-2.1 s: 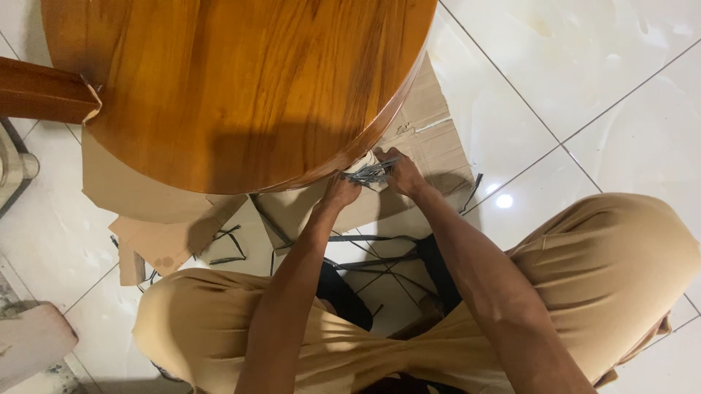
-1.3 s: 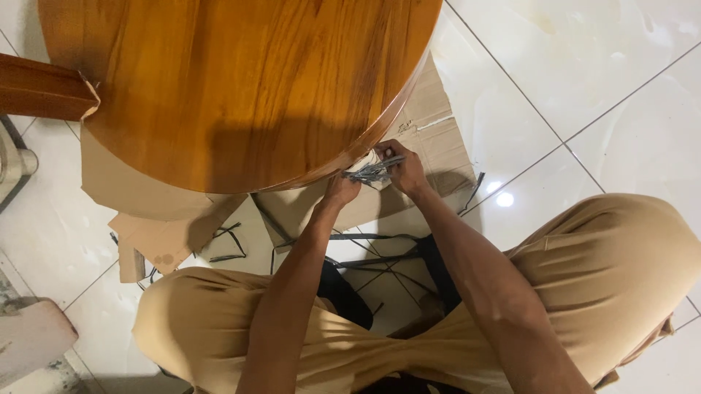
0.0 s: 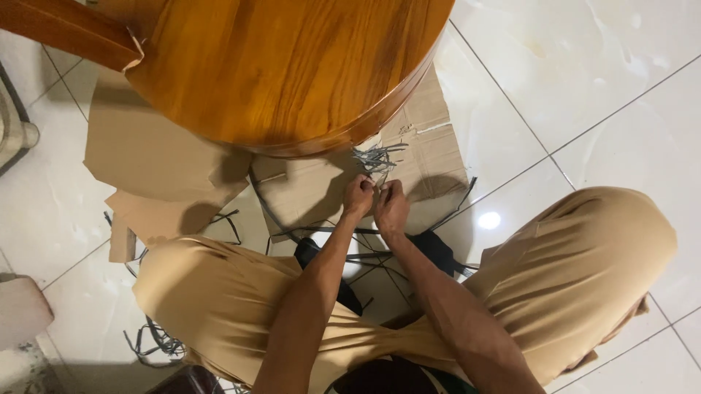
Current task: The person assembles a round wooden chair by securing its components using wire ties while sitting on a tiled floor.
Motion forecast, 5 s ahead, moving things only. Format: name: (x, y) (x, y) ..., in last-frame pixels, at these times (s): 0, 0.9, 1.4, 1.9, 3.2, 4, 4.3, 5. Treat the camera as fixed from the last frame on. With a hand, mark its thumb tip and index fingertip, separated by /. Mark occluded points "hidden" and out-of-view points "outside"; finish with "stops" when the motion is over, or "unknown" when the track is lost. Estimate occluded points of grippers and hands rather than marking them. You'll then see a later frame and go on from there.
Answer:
short thin wire tie: (376, 184) (369, 182) (369, 171) (378, 189) (377, 179) (379, 183) (366, 167) (359, 170)
left hand: (367, 181)/(372, 185) (361, 191)/(365, 194) (369, 199)/(370, 205) (377, 194)/(376, 205) (373, 181)/(375, 179) (380, 175)/(379, 182) (362, 165)/(364, 169) (361, 166)/(361, 168)
right hand: (387, 188)/(386, 190) (375, 198)/(373, 195) (385, 183)/(380, 174) (379, 190)/(371, 183) (379, 186)/(377, 186) (376, 186)/(380, 187) (392, 180)/(394, 183) (400, 179)/(401, 172)

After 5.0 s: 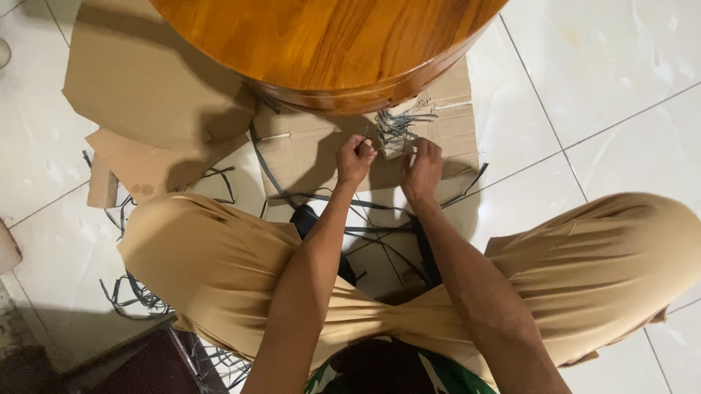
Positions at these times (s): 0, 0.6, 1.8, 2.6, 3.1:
short thin wire tie: (365, 143) (375, 147) (382, 156) stops
left hand: (368, 140)/(367, 141) (365, 141)/(363, 141) (380, 150)/(378, 150) stops
right hand: (409, 157)/(411, 149) (401, 147)/(400, 153) (384, 162)/(381, 164) (380, 164)/(377, 168) (388, 156)/(384, 157)

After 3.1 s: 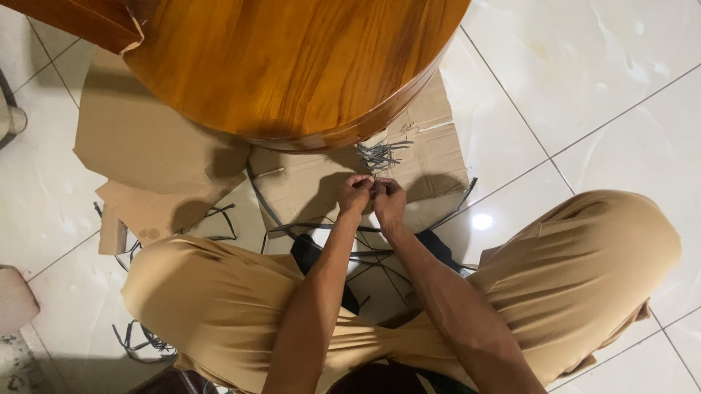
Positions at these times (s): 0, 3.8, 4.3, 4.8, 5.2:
short thin wire tie: (373, 182) (351, 184) (346, 190) (336, 194) hidden
left hand: (373, 178)/(369, 178) (365, 196)/(354, 189) (364, 201)/(351, 194) (356, 199)/(348, 194) (275, 174)/(270, 174)

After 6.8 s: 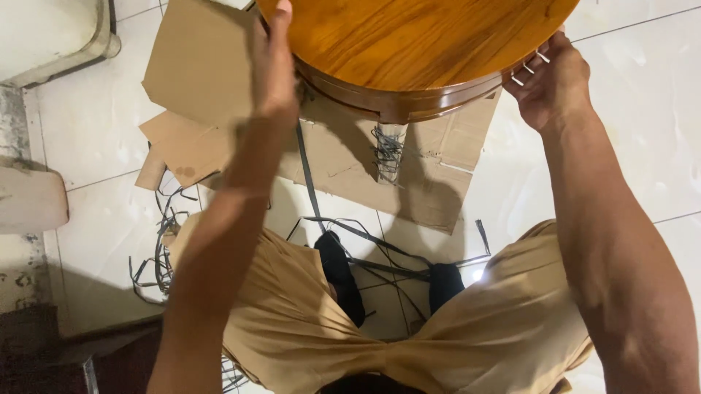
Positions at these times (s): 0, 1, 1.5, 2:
round wooden chair: (414, 46) (434, 58) (445, 46) (443, 49)
long black plastic strap: (318, 217) (322, 191) (284, 185) (272, 163)
left hand: (299, 20)/(279, 8) (332, 200)/(319, 190) (273, 173)/(271, 176) (283, 160)/(266, 147)
right hand: (560, 31)/(530, 29) (567, 43)/(531, 53) (585, 38)/(559, 25) (581, 26)/(553, 17)

